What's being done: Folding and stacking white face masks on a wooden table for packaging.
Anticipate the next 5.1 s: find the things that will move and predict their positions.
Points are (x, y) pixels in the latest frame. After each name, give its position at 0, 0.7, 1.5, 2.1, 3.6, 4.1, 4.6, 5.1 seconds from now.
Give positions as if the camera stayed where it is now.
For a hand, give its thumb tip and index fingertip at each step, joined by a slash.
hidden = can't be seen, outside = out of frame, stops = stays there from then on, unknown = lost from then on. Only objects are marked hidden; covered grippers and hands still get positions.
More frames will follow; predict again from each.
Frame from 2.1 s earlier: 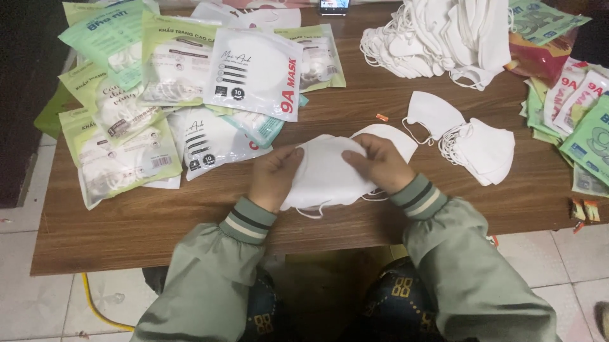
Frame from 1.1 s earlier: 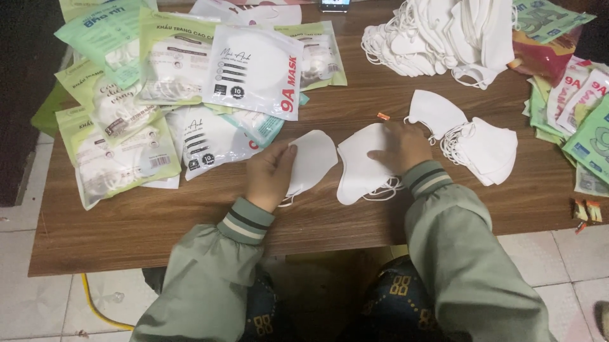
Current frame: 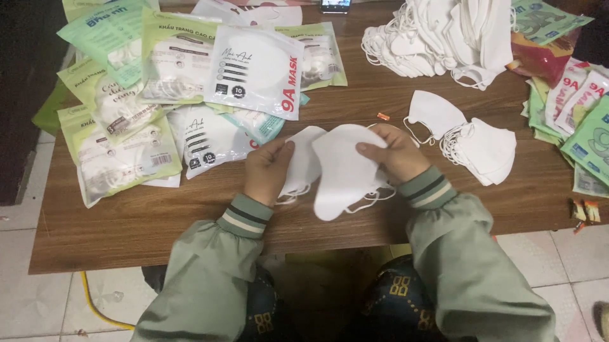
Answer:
aligned stack of white face masks: (300, 161) (305, 167) (300, 159) (300, 164) (311, 168) (311, 169) (307, 167) (304, 167)
white folded face mask: (345, 169) (320, 169) hidden hidden hidden hidden hidden hidden
white folded face mask: hidden (359, 179) (363, 170) (336, 169) (327, 163) hidden hidden hidden
white folded face mask: hidden hidden hidden (387, 144) (387, 144) (378, 153) (375, 155) (360, 159)
left hand: (288, 143)/(293, 139) (296, 144)/(301, 142) (284, 140)/(288, 134) (296, 144)/(298, 141) (308, 154)/(293, 118) (299, 161)/(311, 151) (299, 157)/(306, 149) (305, 149)/(304, 146)
right hand: (354, 147)/(357, 141) (332, 152)/(335, 149) (370, 155)/(373, 146) (355, 153)/(350, 142) (342, 146)/(346, 142) (389, 147)/(398, 130) (384, 148)/(396, 129) (369, 141)/(369, 131)

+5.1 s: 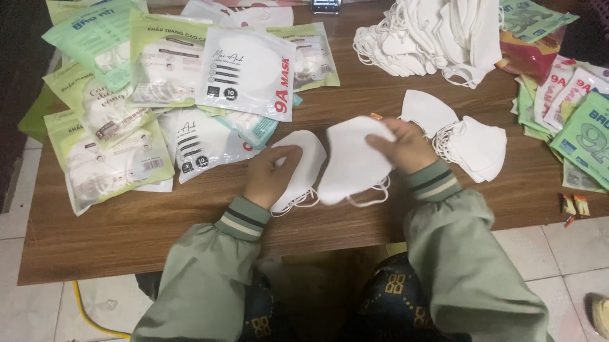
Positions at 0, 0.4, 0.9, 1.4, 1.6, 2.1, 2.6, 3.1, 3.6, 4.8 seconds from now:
white folded face mask: (355, 159) (317, 171) hidden hidden hidden hidden hidden hidden hidden hidden
white folded face mask: hidden (386, 144) (369, 152) (369, 150) (368, 150) (371, 149) (363, 160) (344, 181) (324, 176) hidden
white folded face mask: hidden hidden hidden hidden hidden hidden hidden (385, 138) (385, 138) (370, 139)
left hand: (300, 151)/(298, 147) (301, 157)/(304, 161) (289, 149)/(293, 150) (295, 152)/(296, 151) (294, 148)/(296, 150) (288, 149)/(292, 151) (282, 147)/(287, 147) (282, 147)/(285, 147) (300, 151)/(303, 154) (292, 150)/(293, 150)
right hand: (363, 141)/(363, 130) (329, 149)/(328, 142) (377, 151)/(386, 132) (375, 151)/(389, 127) (377, 150)/(388, 136) (385, 138)/(390, 130) (363, 148)/(360, 136) (347, 156)/(342, 147) (336, 159)/(335, 155) (387, 136)/(391, 132)

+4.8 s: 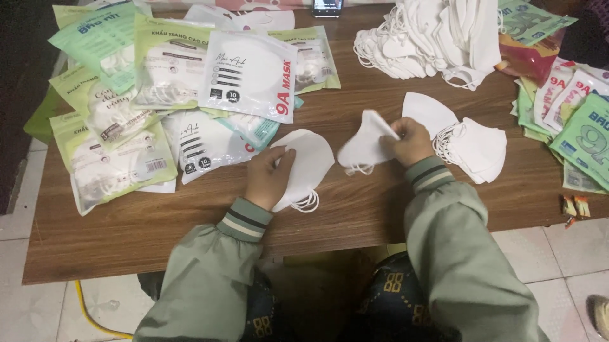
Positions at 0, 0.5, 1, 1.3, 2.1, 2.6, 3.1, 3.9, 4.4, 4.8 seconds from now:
aligned stack of white face masks: (303, 166) (307, 172) (300, 176) (284, 191) (285, 242) (280, 229) (284, 172) (285, 161) (281, 159) (279, 161)
white folded face mask: (369, 141) (326, 174) (312, 178) hidden hidden hidden hidden hidden hidden hidden
loose bunch of white face masks: hidden hidden hidden (439, 43) (485, 66) (476, 77) (369, 147) (359, 140) stops
white folded face mask: hidden hidden hidden hidden hidden hidden hidden (357, 130) (353, 129) (336, 131)
left hand: (291, 151)/(293, 151) (301, 151)/(303, 153) (296, 159)/(294, 160) (267, 181)/(267, 180) (267, 240)/(270, 233) (264, 225)/(267, 219) (271, 161)/(270, 160) (265, 147)/(267, 145) stops
right hand: (386, 138)/(390, 133) (336, 169)/(335, 147) (314, 176)/(317, 152) (383, 127)/(388, 116) (471, 83)/(503, 59) (507, 90)/(514, 86) (379, 131)/(377, 110) (374, 142)/(374, 136) (352, 134)/(352, 129) (352, 125)/(353, 121)

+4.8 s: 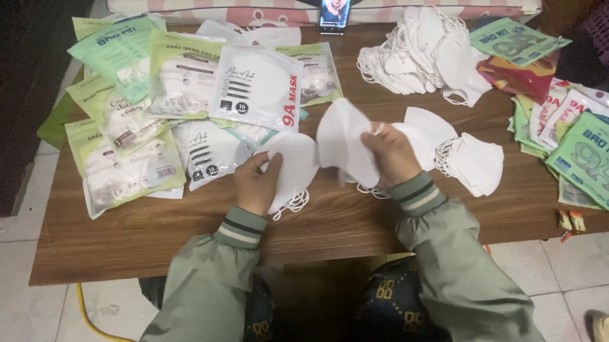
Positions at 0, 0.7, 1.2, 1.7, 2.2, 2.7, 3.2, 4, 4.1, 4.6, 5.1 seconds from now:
aligned stack of white face masks: (290, 168) (301, 173) (301, 175) (300, 170) (292, 162) (302, 181) (302, 174) (295, 169) (296, 169) (295, 170) (298, 175)
white folded face mask: (346, 141) (336, 154) (342, 168) (353, 214) (335, 194) (317, 191) hidden hidden hidden hidden hidden
white folded face mask: hidden hidden hidden hidden hidden hidden hidden (363, 143) (363, 143) (362, 142) (322, 160)
left hand: (276, 153)/(280, 153) (289, 156)/(292, 159) (294, 158)/(296, 160) (283, 155)/(287, 155) (277, 154)/(281, 152) (302, 164)/(307, 166) (289, 161)/(287, 158) (276, 158)/(278, 158) (277, 159)/(279, 158) (279, 159)/(280, 158) (295, 160)/(295, 159)
right hand: (362, 136)/(363, 132) (346, 156)/(334, 136) (343, 160)/(359, 115) (338, 200)/(342, 168) (346, 180)/(338, 172) (323, 167)/(321, 164) (347, 149)/(344, 146) (377, 150)/(383, 132) (375, 156)/(392, 126) (374, 156)/(384, 126) (318, 176)/(315, 148)

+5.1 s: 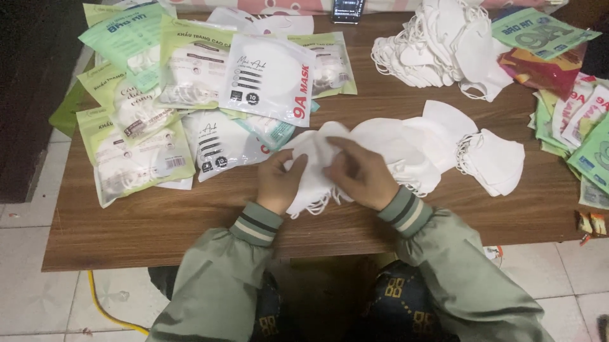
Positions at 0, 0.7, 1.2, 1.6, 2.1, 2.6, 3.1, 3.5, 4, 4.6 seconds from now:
aligned stack of white face masks: (308, 169) (317, 179) (320, 181) (322, 182) (319, 181) (318, 182) (314, 176) (316, 171) stops
white folded face mask: (333, 155) (331, 183) (329, 185) hidden hidden hidden hidden hidden hidden hidden
white folded face mask: hidden hidden hidden (374, 139) (369, 138) (373, 127) (337, 145) (323, 158) (322, 157) (315, 163)
left hand: (305, 154)/(305, 153) (313, 162)/(315, 163) (322, 163)/(322, 164) (309, 164)/(309, 166) (310, 162)/(304, 161) (307, 158)/(298, 154) (298, 148)/(294, 143) (291, 145)/(287, 133) (292, 148)/(297, 125) (298, 150)/(303, 133)
right hand: (330, 171)/(327, 142) (343, 154)/(342, 149) (340, 156)/(339, 150) (386, 149)/(399, 131) (354, 160)/(363, 139) (381, 137)/(381, 128) (365, 152)/(365, 148) (350, 163)/(347, 159) (340, 140)/(363, 120) (342, 147)/(338, 139)

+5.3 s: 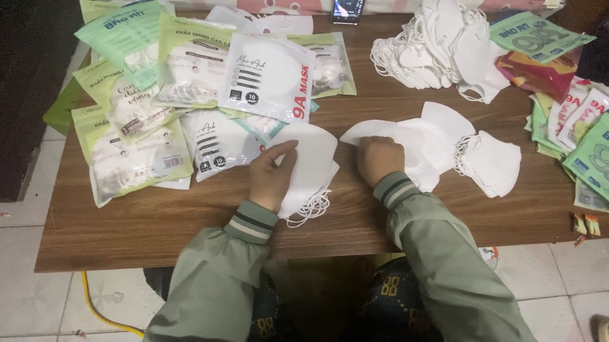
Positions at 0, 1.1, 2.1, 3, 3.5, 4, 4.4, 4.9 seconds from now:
white folded face mask: (369, 136) (307, 154) hidden hidden hidden hidden hidden hidden
white folded face mask: hidden (402, 149) (410, 117) (322, 161) hidden hidden hidden hidden
white folded face mask: hidden hidden hidden (394, 149) (390, 144) (391, 142) (401, 126) (343, 152)
left hand: (293, 150)/(295, 141) (280, 143)/(284, 143) (291, 148)/(294, 151) (297, 145)/(295, 150) (281, 148)/(289, 151) (287, 148)/(294, 152) (291, 145)/(296, 145) (302, 143)/(304, 140)
right hand: (361, 153)/(366, 147) (350, 149)/(353, 132) (417, 123)/(421, 115) (343, 155)/(339, 156) (374, 161)/(381, 145) (382, 153)/(384, 139) (403, 142)/(398, 129) (366, 146)/(363, 142)

